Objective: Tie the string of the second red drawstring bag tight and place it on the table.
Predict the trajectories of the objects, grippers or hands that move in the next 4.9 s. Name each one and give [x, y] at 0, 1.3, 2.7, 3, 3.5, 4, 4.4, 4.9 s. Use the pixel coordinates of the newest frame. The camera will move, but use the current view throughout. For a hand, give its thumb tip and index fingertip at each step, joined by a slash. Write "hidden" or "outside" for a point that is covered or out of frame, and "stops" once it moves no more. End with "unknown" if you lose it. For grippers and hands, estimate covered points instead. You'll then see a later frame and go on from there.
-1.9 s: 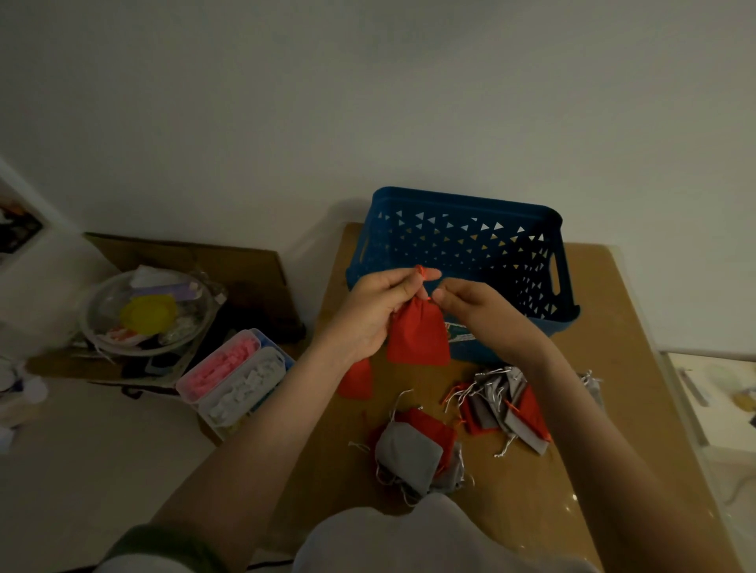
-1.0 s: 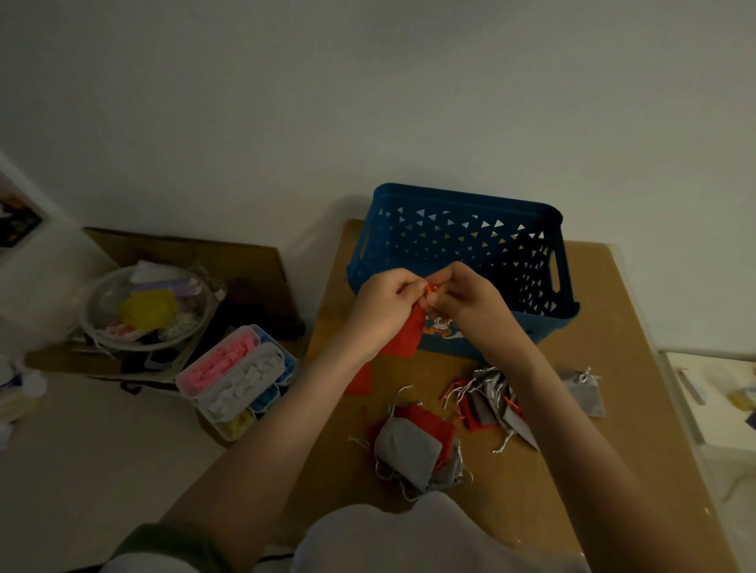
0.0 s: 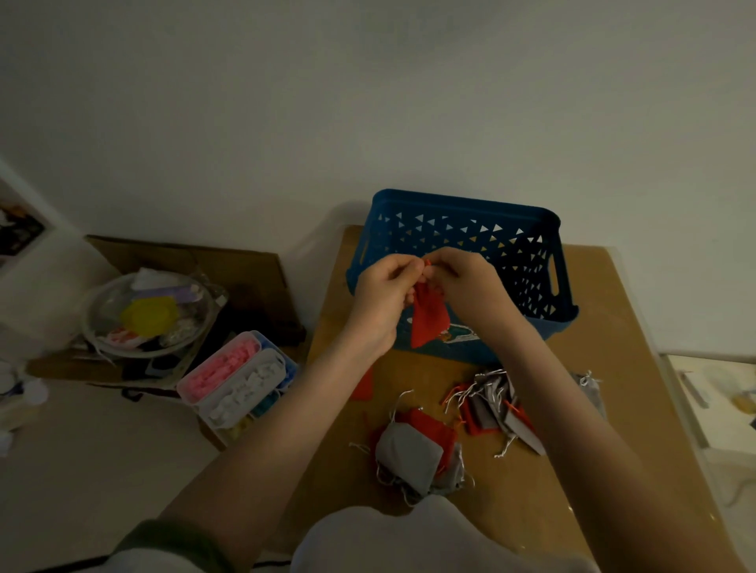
red drawstring bag: [429, 314] [413, 338] [416, 330] [431, 316] [446, 325] [440, 314] [439, 308] [417, 320]
left hand: [417, 264]/[431, 269] [426, 288]/[430, 288] [431, 286]/[437, 272] [434, 274]/[432, 259] [442, 279]/[427, 267] [437, 262]/[427, 262] [423, 268]/[414, 270] [397, 286]/[396, 283]
right hand: [428, 265]/[417, 270] [427, 289]/[419, 302] [441, 287]/[429, 293] [438, 281]/[433, 283] [448, 281]/[441, 292] [445, 271]/[437, 279] [443, 272]/[441, 284] [436, 291]/[432, 301]

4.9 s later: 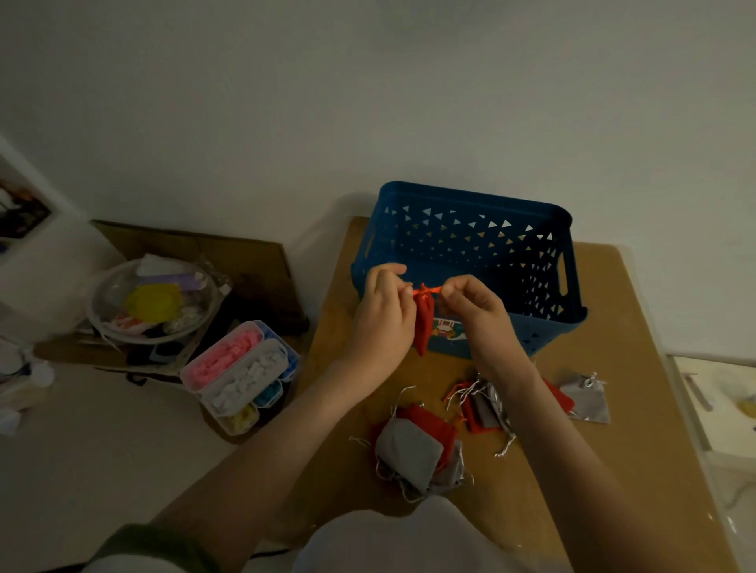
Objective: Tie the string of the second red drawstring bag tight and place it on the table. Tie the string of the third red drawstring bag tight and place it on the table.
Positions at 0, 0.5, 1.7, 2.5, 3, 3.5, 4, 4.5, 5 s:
red drawstring bag: [423, 321] [381, 352] [362, 381] stops
red drawstring bag: [433, 426] [433, 426] [454, 417] [458, 328] [454, 294] [434, 259] [428, 291] [444, 328] [442, 322]
left hand: [403, 283]/[402, 279] [379, 347]/[375, 339] [418, 411]/[424, 402] [450, 316]/[448, 321] [441, 255]/[434, 293] [401, 228]/[407, 257] [418, 258]/[417, 252] [448, 295]/[453, 297] [459, 279]/[449, 295]
right hand: [442, 289]/[438, 299] [418, 342]/[408, 338] [453, 400]/[447, 392] [488, 299]/[459, 319] [484, 253]/[478, 262] [498, 250]/[492, 259] [479, 257]/[470, 260] [427, 263]/[426, 266] [435, 261]/[435, 260]

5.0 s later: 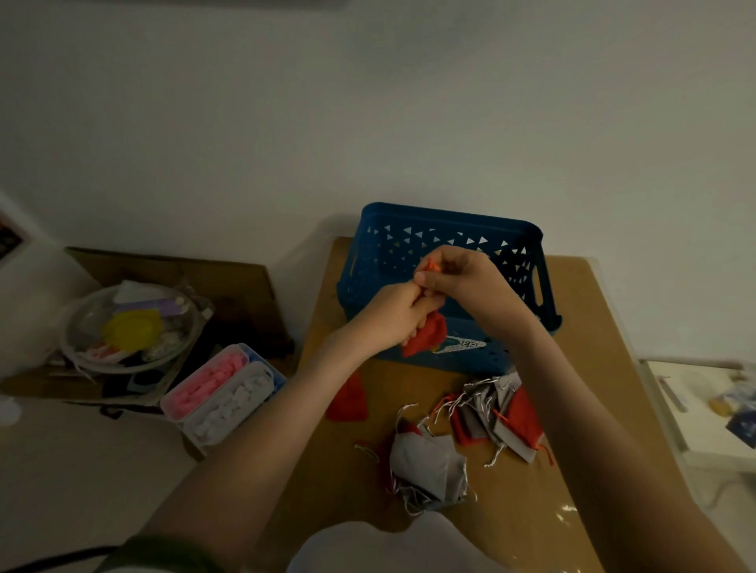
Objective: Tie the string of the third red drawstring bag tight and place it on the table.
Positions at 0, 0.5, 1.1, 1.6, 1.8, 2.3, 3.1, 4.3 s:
red drawstring bag: [426, 334] [447, 328] [451, 337] [456, 336] [447, 318] [441, 336] [419, 279] [432, 328]
left hand: [441, 293]/[432, 309] [434, 281]/[440, 297] [414, 270]/[423, 290] [419, 268]/[431, 271] [428, 274]/[437, 272] [428, 279]/[424, 279] [398, 275]/[403, 283] [432, 279]/[432, 287]
right hand: [417, 277]/[418, 276] [417, 260]/[414, 263] [419, 274]/[421, 284] [423, 287]/[425, 295] [437, 280]/[436, 289] [442, 274]/[422, 273] [466, 281]/[463, 291] [436, 270]/[432, 281]

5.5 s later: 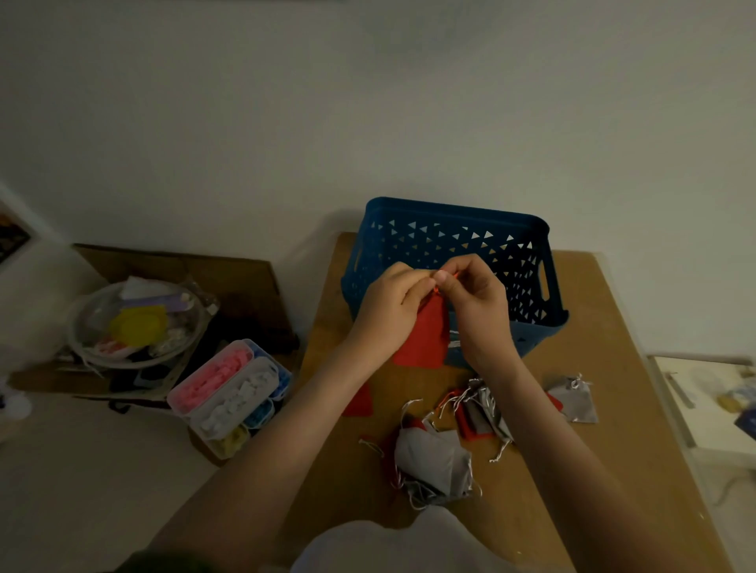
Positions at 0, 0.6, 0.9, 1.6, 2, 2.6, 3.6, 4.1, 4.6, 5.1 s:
red drawstring bag: [424, 334] [444, 335] [424, 308] [420, 295] [436, 317] [440, 323] [443, 314] [449, 312] [442, 319] [439, 313]
left hand: [428, 275]/[436, 281] [441, 278]/[435, 300] [422, 253]/[438, 265] [416, 251]/[419, 247] [423, 256]/[419, 252] [441, 270]/[440, 270] [424, 264]/[433, 268] [434, 265]/[443, 266] [434, 264]/[442, 266] [426, 254]/[429, 268]
right hand: [438, 273]/[439, 277] [442, 273]/[447, 281] [445, 271]/[434, 272] [452, 267]/[441, 276] [444, 272]/[433, 262] [440, 271]/[428, 268] [441, 266]/[436, 266] [448, 263]/[443, 261] [441, 266]/[437, 265] [434, 263]/[425, 272]

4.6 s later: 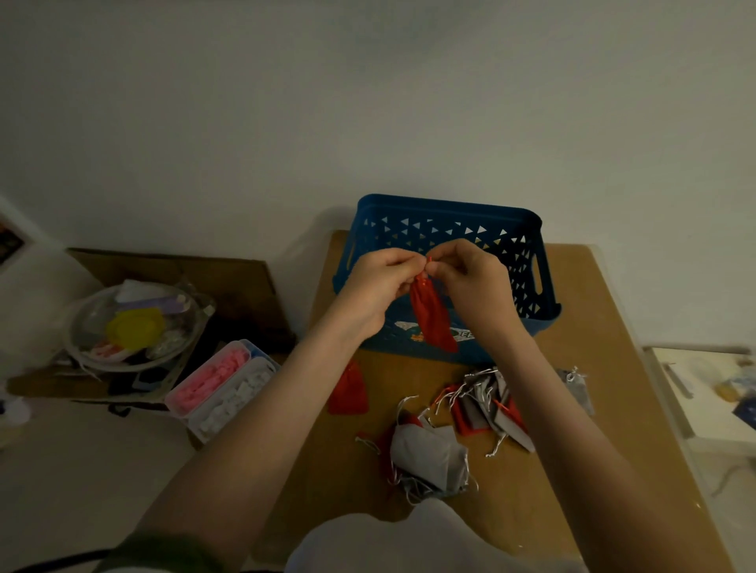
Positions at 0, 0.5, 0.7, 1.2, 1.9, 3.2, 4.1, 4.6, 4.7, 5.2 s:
red drawstring bag: [432, 315] [428, 310] [423, 312] [424, 303] [420, 305] [422, 324] [431, 331] [405, 312] [411, 309] [435, 307]
left hand: [423, 260]/[431, 262] [414, 251]/[418, 265] [412, 252]/[420, 264] [411, 255]/[418, 259] [414, 251]/[423, 260] [416, 288]/[412, 286] [417, 295]/[419, 293] [397, 286]/[395, 295] [404, 283]/[402, 290] [410, 273]/[408, 275]
right hand: [430, 262]/[426, 261] [423, 260]/[414, 269] [422, 263]/[415, 271] [423, 261]/[415, 261] [425, 261]/[417, 273] [419, 284]/[411, 298] [424, 284]/[416, 297] [413, 288]/[406, 304] [418, 273]/[407, 280] [418, 273]/[416, 278]

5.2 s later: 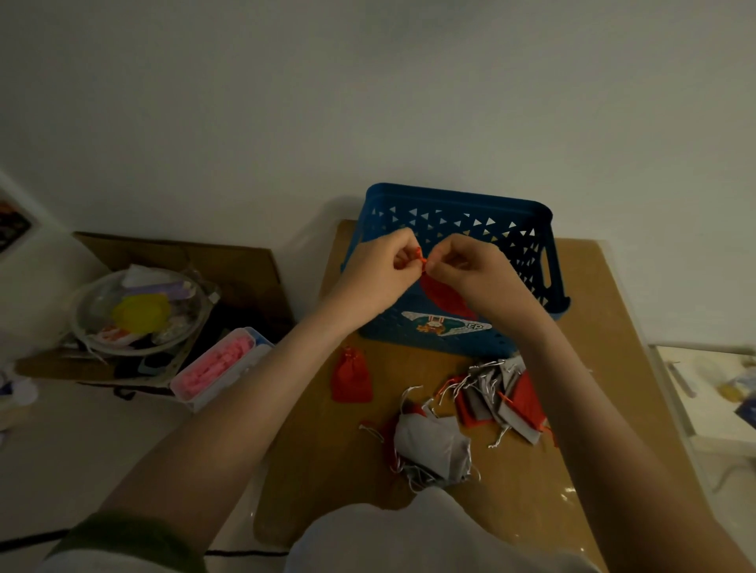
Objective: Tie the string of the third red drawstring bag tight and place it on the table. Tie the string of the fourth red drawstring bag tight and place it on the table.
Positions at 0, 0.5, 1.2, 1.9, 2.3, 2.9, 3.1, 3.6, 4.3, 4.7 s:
red drawstring bag: [445, 295] [434, 305] [417, 301] [432, 295] [420, 310] [351, 380] stops
red drawstring bag: [389, 437] [389, 437] [389, 437] [389, 437] [389, 437] [389, 437] [389, 437] [397, 421] [450, 375] [457, 347]
gray drawstring bag: [425, 443] [425, 443] [425, 443] [425, 443] [425, 443] [425, 443] [425, 443] [425, 443] [452, 407] [445, 439]
left hand: [421, 261]/[418, 263] [428, 250]/[424, 253] [423, 248]/[399, 236] [408, 256]/[404, 265] [405, 305]/[411, 293] [344, 385]/[340, 382] [343, 382]/[337, 380] [383, 366]/[390, 370] [439, 357]/[442, 369] [448, 313]/[447, 333]
right hand: [429, 261]/[426, 266] [434, 255]/[425, 258] [433, 250]/[426, 259] [433, 257]/[422, 264] [415, 278]/[411, 281] [400, 401]/[403, 400] [406, 401]/[408, 402] [422, 401]/[414, 400] [470, 361]/[457, 345] [464, 328]/[457, 328]

